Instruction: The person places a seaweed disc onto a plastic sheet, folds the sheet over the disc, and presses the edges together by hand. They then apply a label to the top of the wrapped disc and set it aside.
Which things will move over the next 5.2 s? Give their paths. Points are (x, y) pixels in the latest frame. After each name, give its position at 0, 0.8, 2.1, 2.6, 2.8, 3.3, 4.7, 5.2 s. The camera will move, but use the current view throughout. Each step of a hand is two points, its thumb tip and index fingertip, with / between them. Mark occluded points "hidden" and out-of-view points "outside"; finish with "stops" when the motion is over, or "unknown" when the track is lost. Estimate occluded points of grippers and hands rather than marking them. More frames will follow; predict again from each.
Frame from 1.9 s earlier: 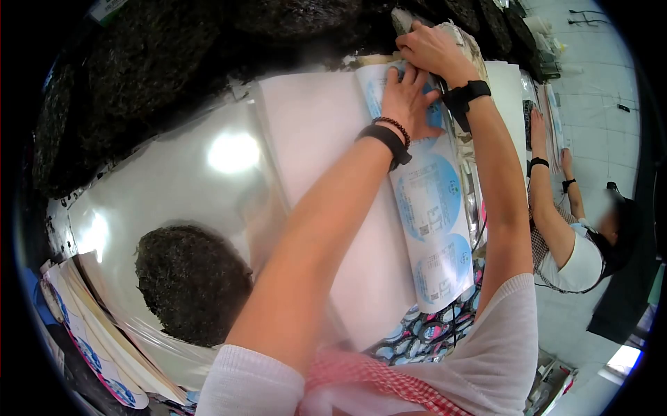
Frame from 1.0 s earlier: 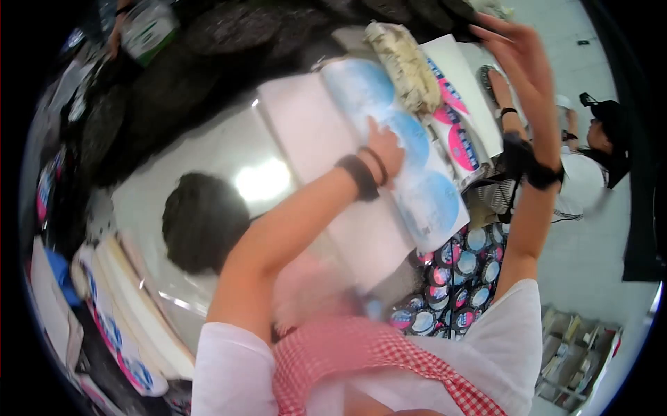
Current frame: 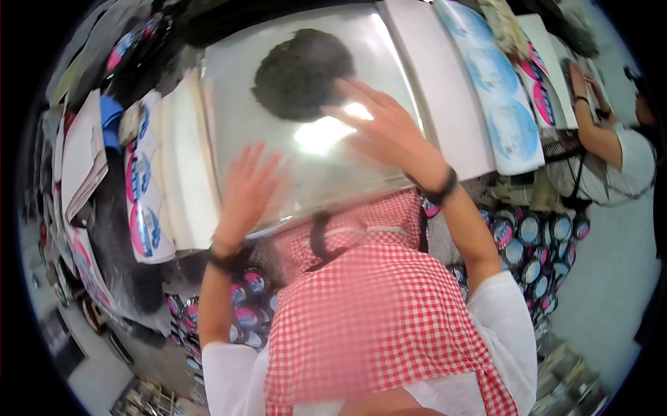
dark round seaweed disc: (303, 75) (308, 88) (303, 90) (300, 91) (305, 92) (305, 96) stops
clear plastic wrapping sheet: (307, 114) (307, 114) (319, 135) (318, 137) (320, 137) (318, 137) (322, 128) (324, 129)
left hand: (277, 184)/(280, 158) (279, 204)/(274, 193) (277, 213)/(274, 198) (265, 211)/(257, 204) (264, 210)/(256, 202) (262, 192)/(257, 192) (257, 162)/(253, 152) (264, 176)/(270, 169)
right hand: (347, 137)/(333, 109) (314, 138)/(302, 105) (300, 130)/(304, 93) (299, 129)/(301, 93) (308, 130)/(307, 94) (307, 131)/(306, 95) (355, 173)/(348, 139) (400, 164)/(391, 153)

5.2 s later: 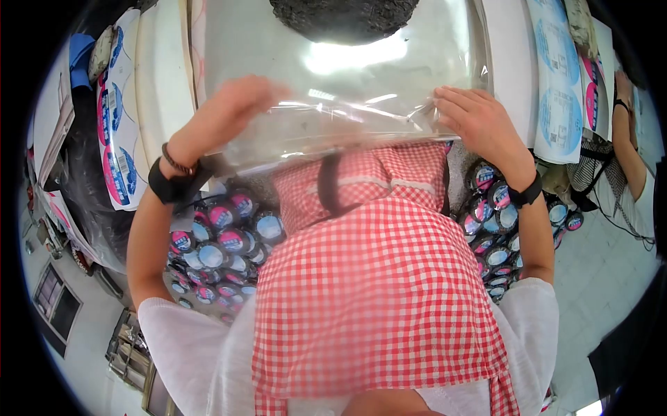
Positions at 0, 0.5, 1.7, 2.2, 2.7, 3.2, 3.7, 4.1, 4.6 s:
dark round seaweed disc: (345, 7) (345, 7) outside outside outside outside stops
clear plastic wrapping sheet: (345, 47) (343, 45) outside outside outside outside outside outside outside
left hand: (270, 103)/(279, 94) (283, 121)/(278, 108) (358, 24)/outside (349, 15)/outside (350, 2)/outside outside outside outside outside
right hand: (449, 117)/(441, 100) (367, 150)/(363, 124) (405, 35)/(400, 5) (357, 13)/outside (353, 9)/outside (350, 5)/outside (352, 1)/outside (350, 6)/outside outside

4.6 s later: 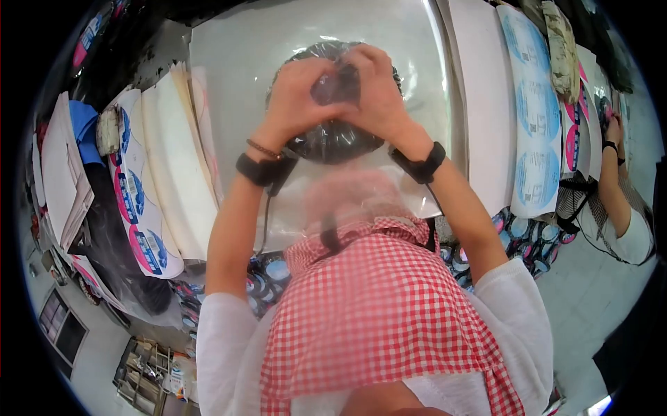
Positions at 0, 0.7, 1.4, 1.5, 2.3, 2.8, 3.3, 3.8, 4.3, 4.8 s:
dark round seaweed disc: (335, 102) (334, 100) (341, 100) (340, 100) (338, 103) (330, 104) (329, 105) (319, 104) (325, 112) (322, 144)
clear plastic wrapping sheet: (335, 102) (334, 100) (341, 100) (340, 100) (338, 103) (330, 104) (329, 105) (319, 104) (325, 112) (322, 144)
round light blue label: (537, 179) (537, 179) (537, 179) (540, 178) (555, 185) (336, 99) (330, 101) (326, 100) (324, 114) hidden
left hand: (348, 109)/(333, 70) (343, 94)/(360, 70) (355, 87)/(352, 77) (354, 86)/(353, 75) (352, 90)/(350, 68) (350, 112)/(338, 88) (350, 109)/(325, 81) (275, 100)/(256, 75) (228, 127)/(237, 96) (182, 220)/(177, 216)
right hand: (335, 100)/(342, 66) (360, 113)/(369, 69) (515, 187)/(518, 185) (516, 186)/(520, 186) (533, 194)/(547, 179) (367, 134)/(342, 111) (318, 86)/(320, 52) (292, 99)/(293, 65) (299, 181)/(291, 147) (347, 173)/(323, 155)

